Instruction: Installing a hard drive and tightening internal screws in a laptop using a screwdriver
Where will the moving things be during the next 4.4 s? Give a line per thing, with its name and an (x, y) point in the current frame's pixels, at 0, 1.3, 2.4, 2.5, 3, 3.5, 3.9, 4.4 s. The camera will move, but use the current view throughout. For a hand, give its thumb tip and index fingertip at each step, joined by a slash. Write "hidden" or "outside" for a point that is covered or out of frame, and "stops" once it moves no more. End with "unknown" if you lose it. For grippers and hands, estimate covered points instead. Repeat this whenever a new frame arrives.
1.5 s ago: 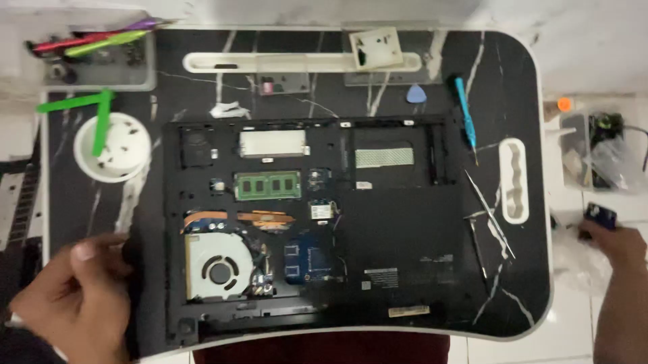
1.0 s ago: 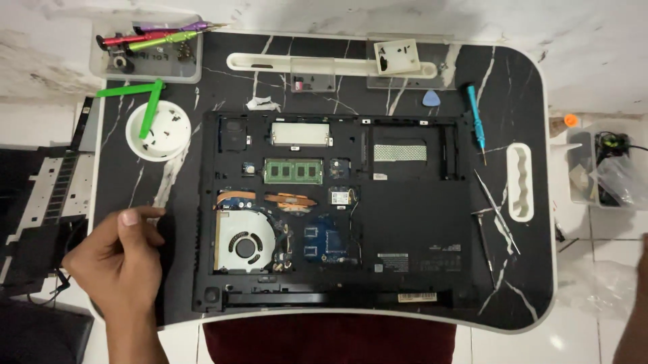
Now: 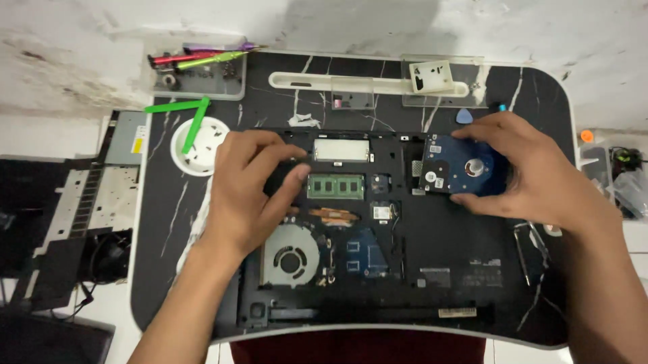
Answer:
2.5-inch hard drive: (464, 167) (475, 182) (461, 197) (457, 197) (459, 198) (446, 166) stops
right hand: (460, 202)/(455, 135) (493, 166)/(498, 133) (438, 232)/(460, 159) (436, 235)/(456, 159) (460, 235)/(454, 158) (448, 202)/(445, 134) (451, 198)/(442, 129) (452, 201)/(452, 131)

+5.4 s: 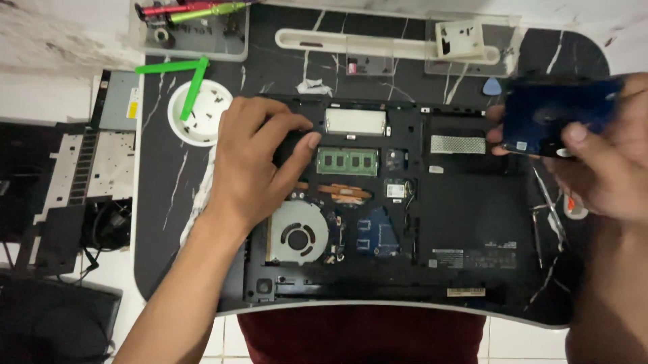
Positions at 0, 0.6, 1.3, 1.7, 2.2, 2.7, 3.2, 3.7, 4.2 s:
2.5-inch hard drive: (559, 117) (484, 150) (476, 146) (474, 145) (467, 142) stops
left hand: (314, 133)/(308, 123) (314, 132)/(312, 121) (314, 132)/(313, 123) (314, 131)/(313, 123) (311, 128)/(307, 119) (290, 115)/(278, 101) (283, 117)/(267, 95) (284, 114)/(265, 94) (276, 116)/(263, 95)
right hand: (564, 131)/(523, 83) (466, 185)/(479, 122) (463, 177)/(482, 121) (463, 177)/(479, 122) (459, 179)/(469, 121) (462, 185)/(488, 110) (467, 191)/(506, 140) (451, 201)/(480, 147) (461, 198)/(478, 147)

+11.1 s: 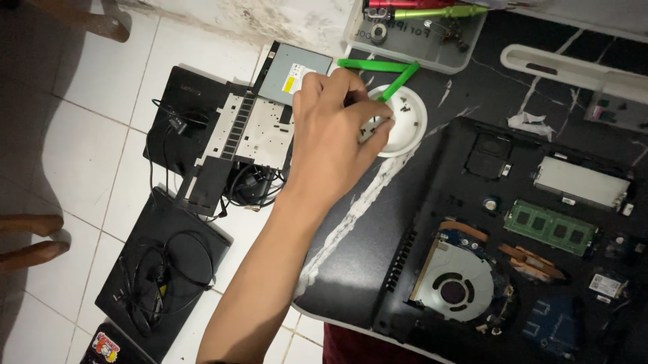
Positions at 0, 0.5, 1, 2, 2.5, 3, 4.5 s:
thin dark metal screwdriver: hidden hidden outside (537, 300) (508, 268) (502, 273) (483, 259)
tiny screw: hidden (410, 176) outside (483, 273) (474, 249) (473, 255) hidden
left hand: (390, 123)/(388, 112) (400, 180)/(396, 188) outside (476, 284)/(478, 266) (422, 253)/(467, 237) (424, 254)/(466, 240) (455, 312)/(454, 283)

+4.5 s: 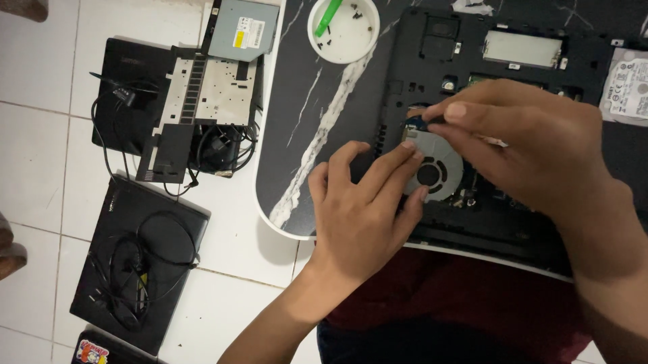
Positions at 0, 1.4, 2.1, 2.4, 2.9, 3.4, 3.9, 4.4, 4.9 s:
thin dark metal screwdriver: (437, 119) (455, 107) (458, 102) (470, 103) (489, 104) (448, 199) (437, 187) (445, 177) (430, 191)
left hand: (421, 180)/(416, 154) (436, 122)/(419, 121) (439, 123)/(428, 117) (445, 116)/(429, 116) (446, 129)/(429, 123) (416, 196)/(404, 193) (418, 194)/(404, 188) stops
right hand: (443, 144)/(446, 112) (437, 130)/(471, 90) (450, 115)/(473, 92) (447, 120)/(479, 90) (466, 113)/(475, 98) (449, 208)/(468, 192) (434, 197)/(450, 174) (445, 184)/(469, 160) (437, 208)/(429, 195)

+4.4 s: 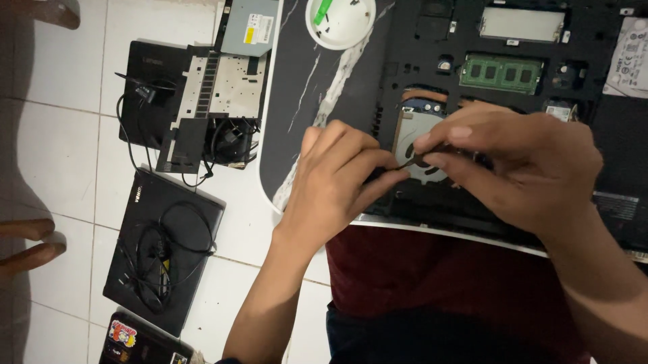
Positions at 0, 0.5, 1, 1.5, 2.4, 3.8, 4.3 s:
thin dark metal screwdriver: (430, 155) (412, 167) (406, 173) (404, 174) (401, 175) stops
left hand: (407, 169)/(392, 161) (407, 173)/(396, 165) (369, 180)/(393, 168) (375, 180)/(393, 169) (367, 178)/(396, 155) stops
right hand: (433, 163)/(450, 136) (420, 184)/(409, 170) (421, 180)/(408, 170) (421, 185)/(413, 174) (412, 189)/(407, 174) (405, 196)/(398, 179) (408, 196)/(402, 173)

